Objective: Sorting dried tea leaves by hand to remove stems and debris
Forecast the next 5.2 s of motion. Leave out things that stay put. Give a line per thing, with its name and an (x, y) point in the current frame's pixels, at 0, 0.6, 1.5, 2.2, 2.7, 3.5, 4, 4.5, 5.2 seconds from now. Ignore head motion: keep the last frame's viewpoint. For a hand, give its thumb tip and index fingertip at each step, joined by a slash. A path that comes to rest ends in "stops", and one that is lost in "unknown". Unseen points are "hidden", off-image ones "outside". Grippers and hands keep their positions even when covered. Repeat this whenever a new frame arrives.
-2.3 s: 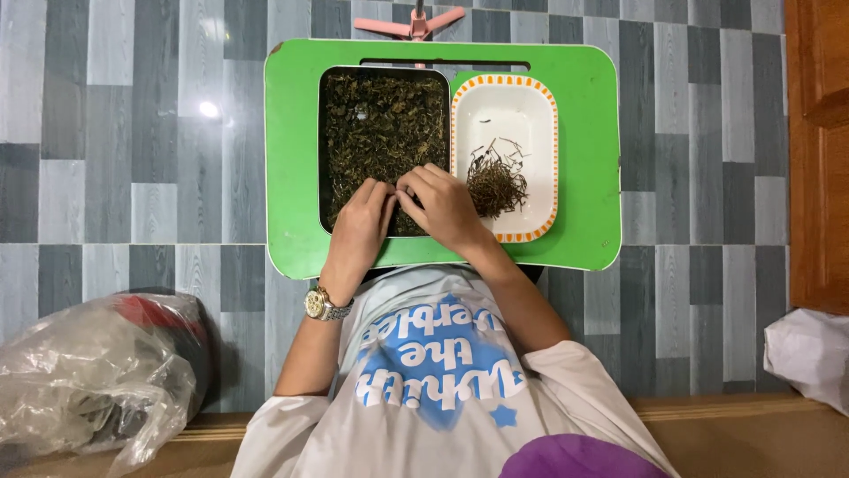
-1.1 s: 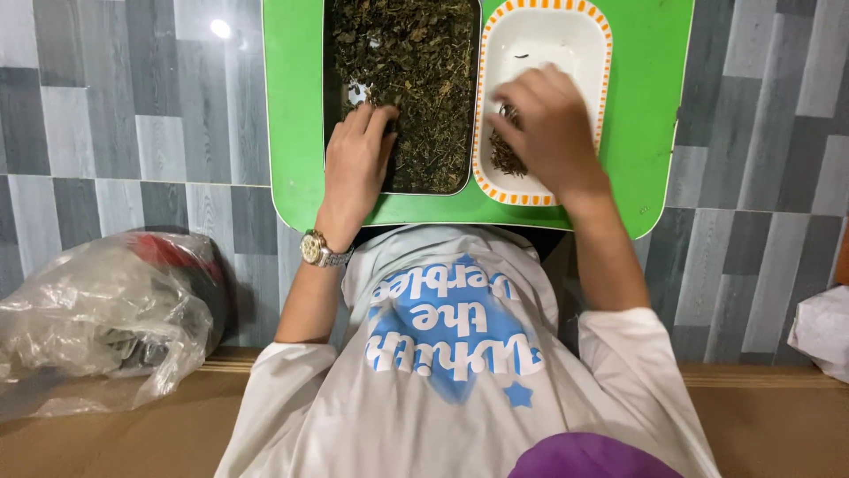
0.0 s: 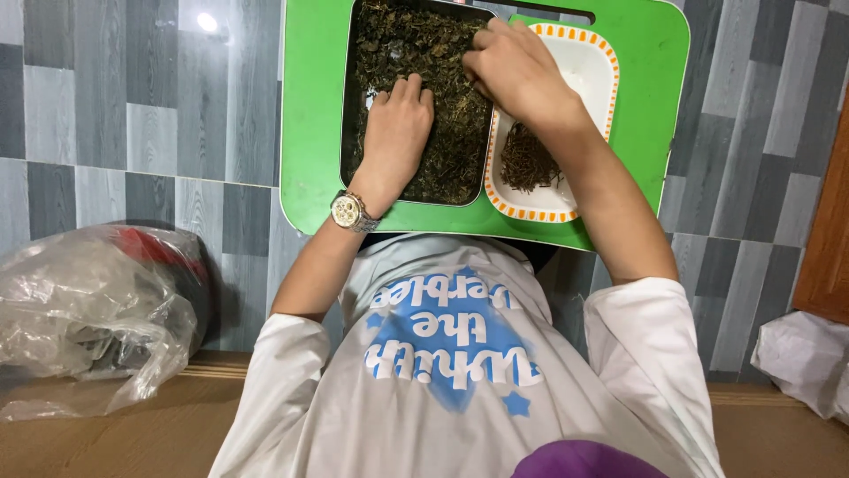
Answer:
thin brown tea stem: hidden (425, 105) (436, 131) (478, 136) (548, 151) hidden hidden hidden hidden
left hand: (413, 112)/(421, 106) (422, 107)/(417, 110) (434, 136)/(438, 124) (474, 134)/(481, 130) (543, 146)/(552, 141) (420, 138)/(413, 127) (420, 143)/(407, 135) (429, 137)/(407, 132) (425, 114)/(410, 124)
right hand: (476, 73)/(477, 74) (473, 81)/(481, 76) (439, 135)/(436, 129) (478, 142)/(477, 138) (550, 154)/(557, 152) (554, 151)/(556, 151) (457, 137)/(459, 114) (452, 134)/(449, 121) (489, 128)/(496, 136)

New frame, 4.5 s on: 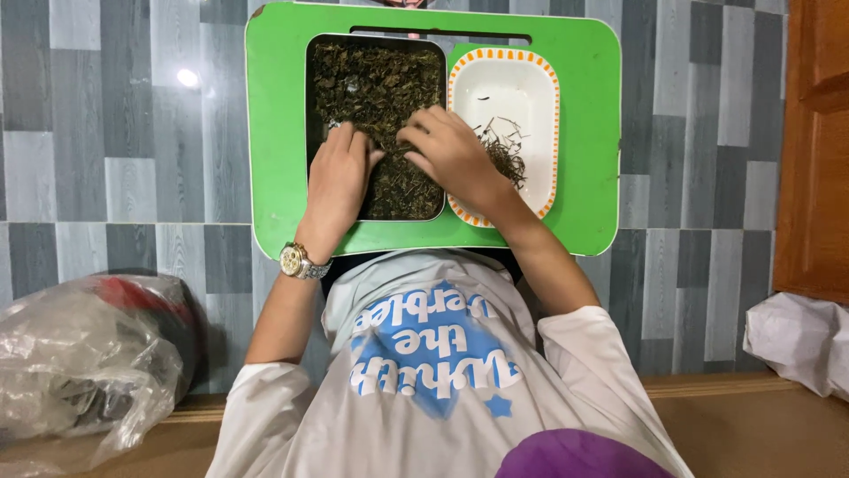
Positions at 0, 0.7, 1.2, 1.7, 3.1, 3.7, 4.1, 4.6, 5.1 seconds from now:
thin brown tea stem: hidden (431, 146) (499, 162) hidden hidden hidden hidden hidden hidden
left hand: (386, 156)/(365, 154) (377, 135)/(364, 146) (374, 161)/(359, 149) (375, 150)/(365, 150) (346, 151)/(365, 137) (372, 144)/(368, 140) (366, 156)/(360, 154) stops
right hand: (406, 151)/(402, 140) (436, 141)/(444, 148) (499, 158)/(506, 164) (489, 157)/(491, 155) (498, 159)/(500, 160) (439, 155)/(443, 154) (451, 171)/(454, 167) (443, 169)/(449, 161) (442, 170)/(449, 163)

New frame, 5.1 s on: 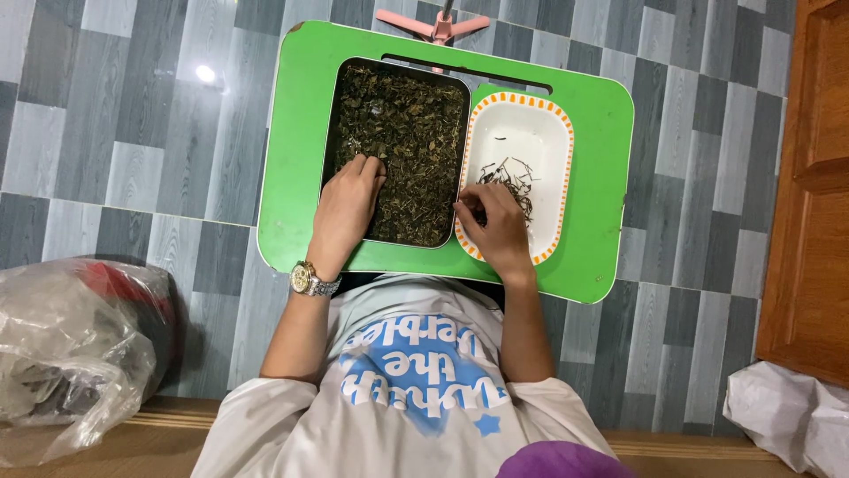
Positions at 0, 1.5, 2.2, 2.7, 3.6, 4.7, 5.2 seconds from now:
thin brown tea stem: hidden (472, 209) (514, 205) hidden hidden hidden hidden
left hand: (383, 181)/(379, 181) (476, 220)/(469, 217) (516, 215)/(515, 185) (419, 195)/(392, 131) (423, 180)/(427, 138) (409, 164)/(422, 115) (389, 177)/(418, 149)
right hand: (455, 203)/(463, 197) (472, 216)/(479, 214) (514, 212)/(516, 206) (505, 213)/(510, 211) stops

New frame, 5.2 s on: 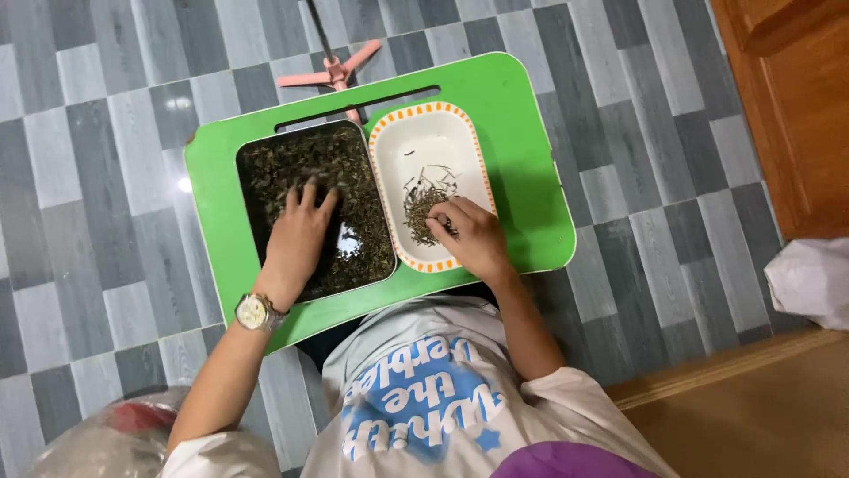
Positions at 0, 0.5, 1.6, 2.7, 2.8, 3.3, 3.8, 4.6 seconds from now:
left hand: (318, 229)/(333, 194) (311, 204)/(317, 181) (324, 206)/(314, 197) (328, 183)/(327, 180) (327, 183)/(324, 179) (317, 185)/(313, 182) (321, 190)/(324, 179) (334, 259)/(331, 257)
right hand: (430, 222)/(431, 218) (430, 219)/(429, 216) (426, 218)/(429, 215) (425, 218)/(427, 222) (425, 218)/(426, 221) (424, 218)/(425, 220) (423, 218)/(427, 220) (383, 252)/(378, 239)

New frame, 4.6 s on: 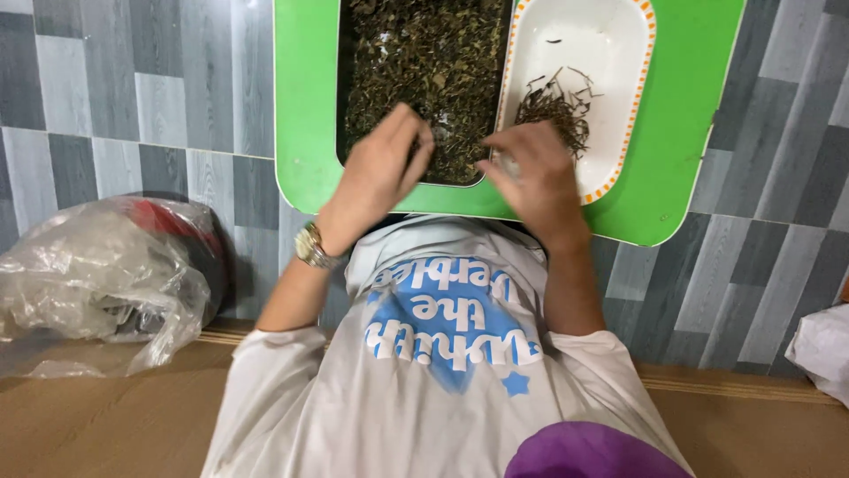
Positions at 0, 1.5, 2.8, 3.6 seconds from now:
left hand: (429, 145)/(426, 141) (394, 66)/(396, 64) (494, 135)/(513, 140) (379, 111)/(387, 105)
right hand: (484, 158)/(488, 142) (540, 147)/(543, 152) (526, 145)/(531, 149) (520, 149)/(522, 147)

